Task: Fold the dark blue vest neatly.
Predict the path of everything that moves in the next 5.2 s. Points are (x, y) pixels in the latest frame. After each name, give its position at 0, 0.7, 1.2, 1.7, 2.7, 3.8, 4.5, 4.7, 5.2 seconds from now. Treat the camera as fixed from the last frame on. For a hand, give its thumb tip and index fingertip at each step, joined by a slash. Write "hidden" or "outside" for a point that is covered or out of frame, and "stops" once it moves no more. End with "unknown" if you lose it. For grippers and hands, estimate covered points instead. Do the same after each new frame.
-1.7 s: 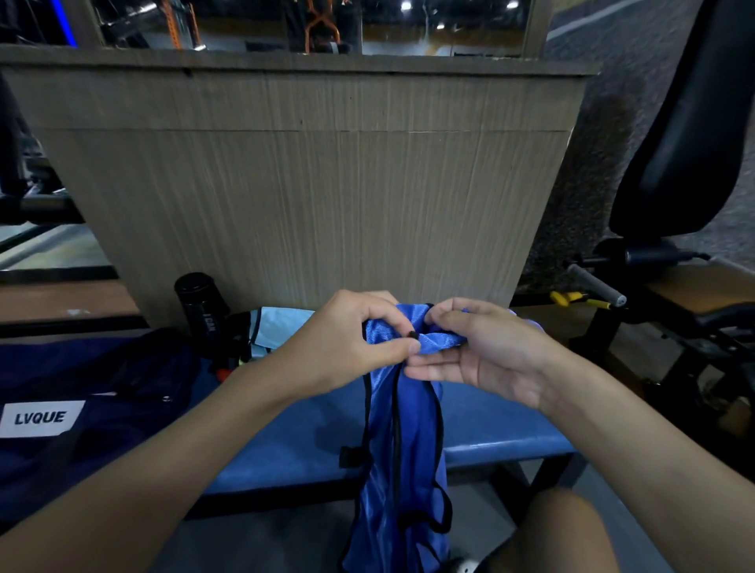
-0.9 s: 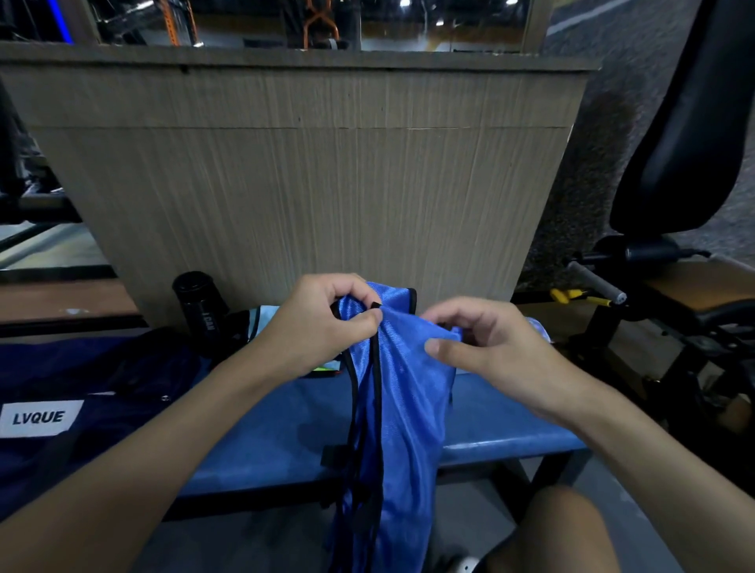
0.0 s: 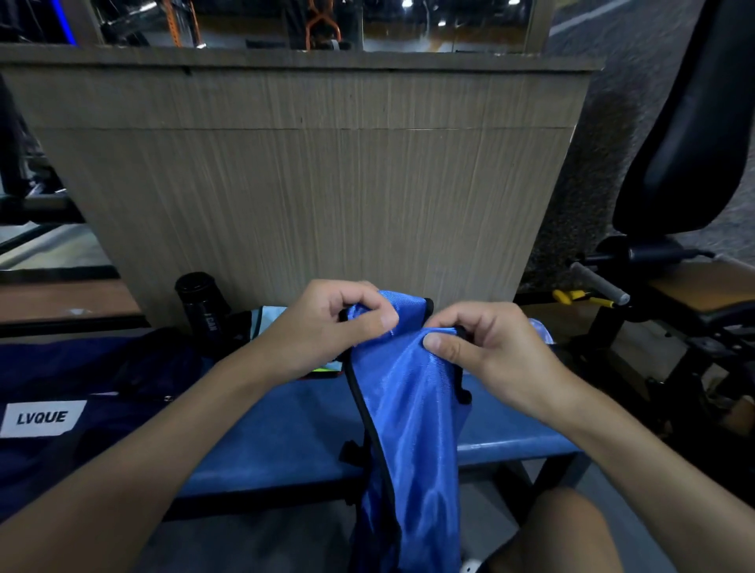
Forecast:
dark blue satin vest with black trim: (409, 437) (406, 448) (416, 437) (415, 437) (407, 442) (391, 413) (426, 359) (444, 371) (432, 381)
left hand: (394, 317)/(397, 326) (405, 355)/(404, 357) (387, 328)/(373, 331) (404, 319)/(396, 322) (421, 335)/(405, 287) (368, 356)/(350, 373) (457, 303)/(442, 308) (464, 325)/(452, 328) (465, 329)/(450, 329)
right hand: (420, 337)/(419, 341) (432, 344)/(444, 351) (437, 313)/(447, 319) (433, 336)/(433, 301) (421, 308)/(430, 323) (492, 269)/(509, 290) (537, 299)/(549, 308) (534, 321)/(541, 329) (512, 342)/(533, 332)

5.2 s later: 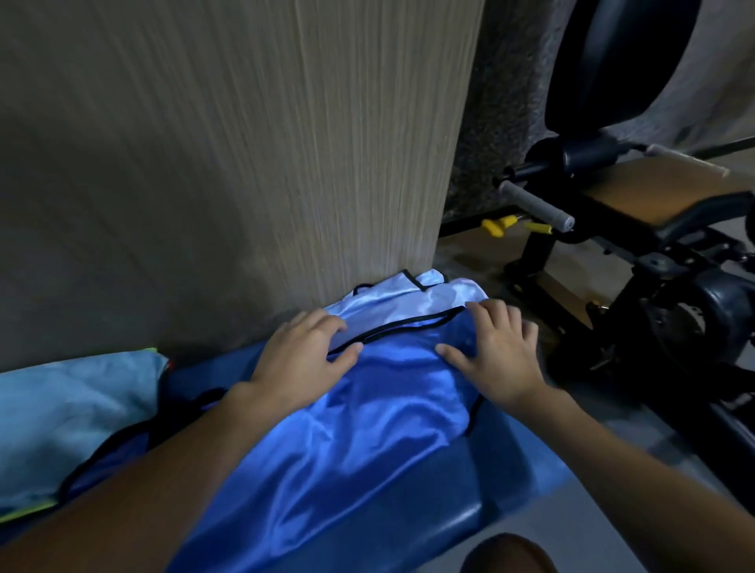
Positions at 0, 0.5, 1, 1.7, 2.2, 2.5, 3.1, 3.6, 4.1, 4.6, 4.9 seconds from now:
dark blue satin vest with black trim: (319, 443) (288, 463) (227, 495) (235, 500) (234, 498) (238, 495) (214, 516) (225, 509) (181, 536) (185, 539) (201, 534)
left hand: (359, 343)/(341, 337) (18, 527)/(50, 519) outside outside/(68, 560) outside/(53, 566) outside outside (73, 527)/(66, 544) (20, 535)/(40, 527) outside/(68, 571) (69, 543)/(51, 544)
right hand: (437, 344)/(467, 311) (161, 508)/(182, 476) outside (141, 543)/(116, 547) outside outside outside outside outside outside (134, 555)/(100, 541)

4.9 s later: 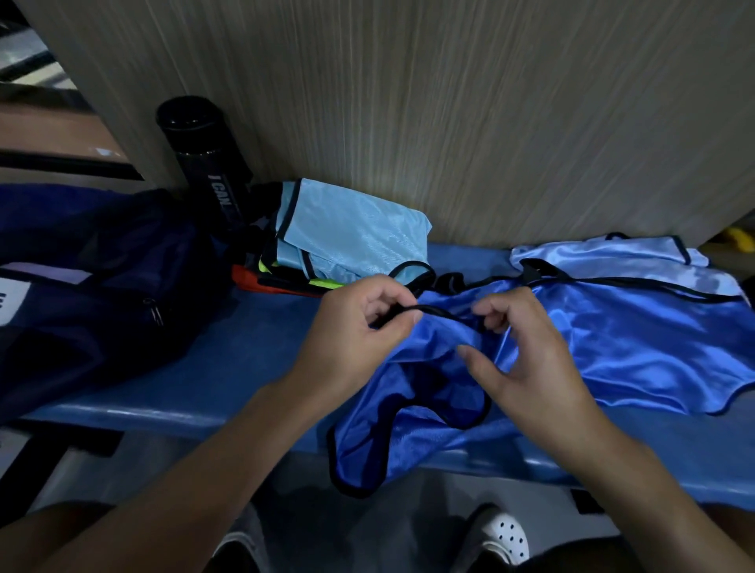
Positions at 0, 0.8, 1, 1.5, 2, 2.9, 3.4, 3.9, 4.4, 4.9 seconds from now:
dark blue satin vest with black trim: (549, 354) (564, 358) (564, 355) (545, 358) (574, 373) (586, 382) (575, 368) (576, 373) (561, 375) (546, 368)
left hand: (418, 315)/(416, 309) (440, 348)/(457, 340) (445, 357)/(445, 340) (370, 342)/(365, 354) (406, 427)/(382, 420) (397, 394)/(390, 402) (338, 339)/(351, 327) (361, 319)/(405, 295) (370, 350)/(430, 327) (413, 333)/(418, 314)
right hand: (458, 348)/(473, 321) (462, 365)/(454, 362) (460, 363)/(465, 363) (491, 387)/(488, 377) (555, 394)/(555, 388) (596, 395)/(604, 387) (566, 403)/(564, 392) (525, 392)/(516, 398) (435, 361)/(437, 350) (429, 335)/(429, 323)

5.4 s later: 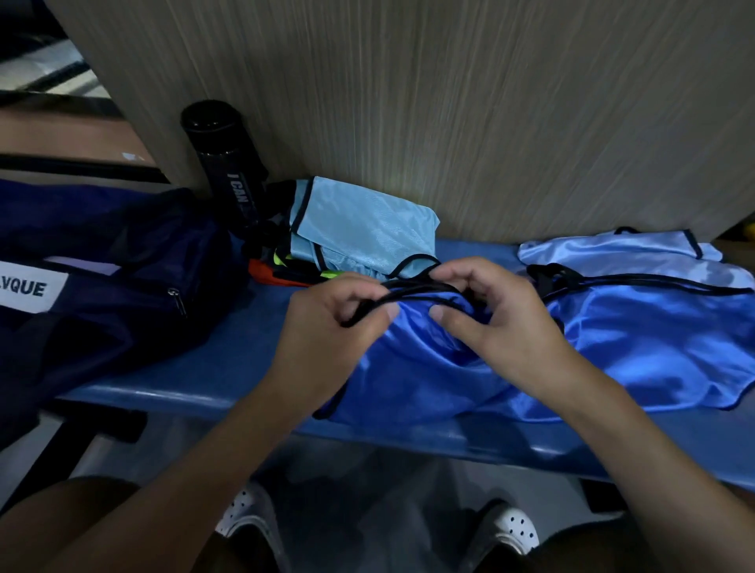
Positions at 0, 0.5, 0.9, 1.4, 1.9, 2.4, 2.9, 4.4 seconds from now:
dark blue satin vest with black trim: (549, 354) (480, 388) (476, 389) (477, 391) (475, 390) (470, 383) (462, 383) (541, 387)
left hand: (390, 308)/(394, 305) (252, 315)/(257, 322) (270, 306)/(250, 331) (336, 335)/(330, 332) (350, 350)/(345, 326) (349, 358)/(339, 308) (389, 361)/(378, 320) (684, 317)/(690, 300)
right hand: (429, 314)/(429, 281) (384, 340)/(374, 293) (406, 335)/(409, 324) (427, 323)/(424, 326) (411, 345)/(427, 348) (410, 360)/(418, 333) (476, 374)/(477, 349) (723, 368)/(745, 376)

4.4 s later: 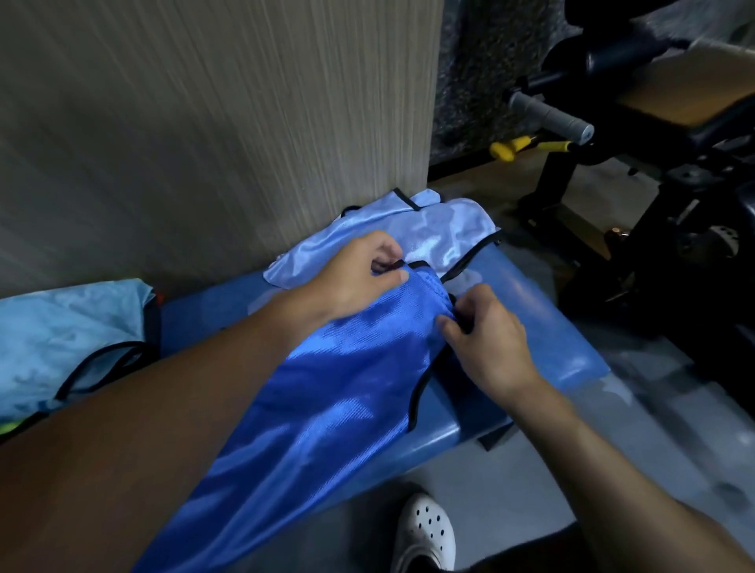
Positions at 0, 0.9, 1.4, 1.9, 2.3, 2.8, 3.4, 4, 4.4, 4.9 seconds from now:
dark blue satin vest with black trim: (289, 425) (173, 482) (154, 509) (174, 501) (164, 503) (128, 527) (111, 533) outside outside (146, 522)
left hand: (403, 278)/(401, 261) (303, 326)/(305, 325) (290, 369)/(310, 332) (310, 378)/(332, 334) (306, 406)/(316, 344) (97, 478)/(124, 461) outside outside outside outside
right hand: (442, 313)/(458, 313) (379, 405)/(359, 381) (352, 409)/(344, 392) (352, 401)/(352, 384) (341, 426)/(357, 388) (208, 460)/(238, 432) outside outside outside (169, 424)/(131, 439)

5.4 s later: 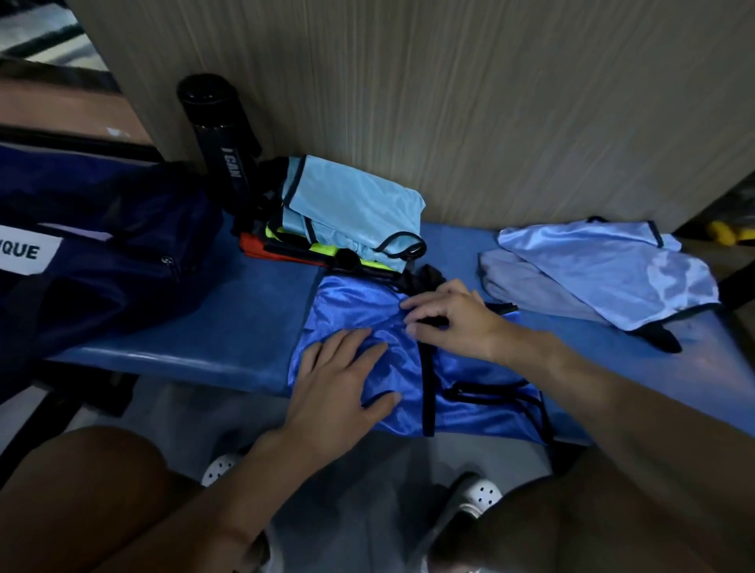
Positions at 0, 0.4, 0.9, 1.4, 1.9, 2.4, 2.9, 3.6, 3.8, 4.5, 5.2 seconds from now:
dark blue satin vest with black trim: (415, 360) (420, 359) (431, 355) (462, 349) (471, 339) (493, 342) (479, 351) (477, 359) (478, 355) (497, 355) (480, 354)
left hand: (397, 392)/(383, 348) (419, 377)/(425, 325) (443, 374)/(440, 324) (525, 303)/(567, 256) (553, 261)/(558, 260) (471, 278)/(484, 281) (439, 314)/(448, 310) (461, 282)/(456, 286) (448, 275)/(451, 276) (435, 351)/(439, 339) (398, 316)/(394, 323)
right hand: (408, 327)/(402, 322) (511, 321)/(538, 302) (524, 350)/(546, 365) (551, 344)/(560, 315) (583, 330)/(592, 334) (541, 370)/(549, 356) (513, 372)/(509, 362) (578, 370)/(583, 384) (579, 370)/(581, 382) (506, 421)/(532, 407) (492, 452)/(511, 462)

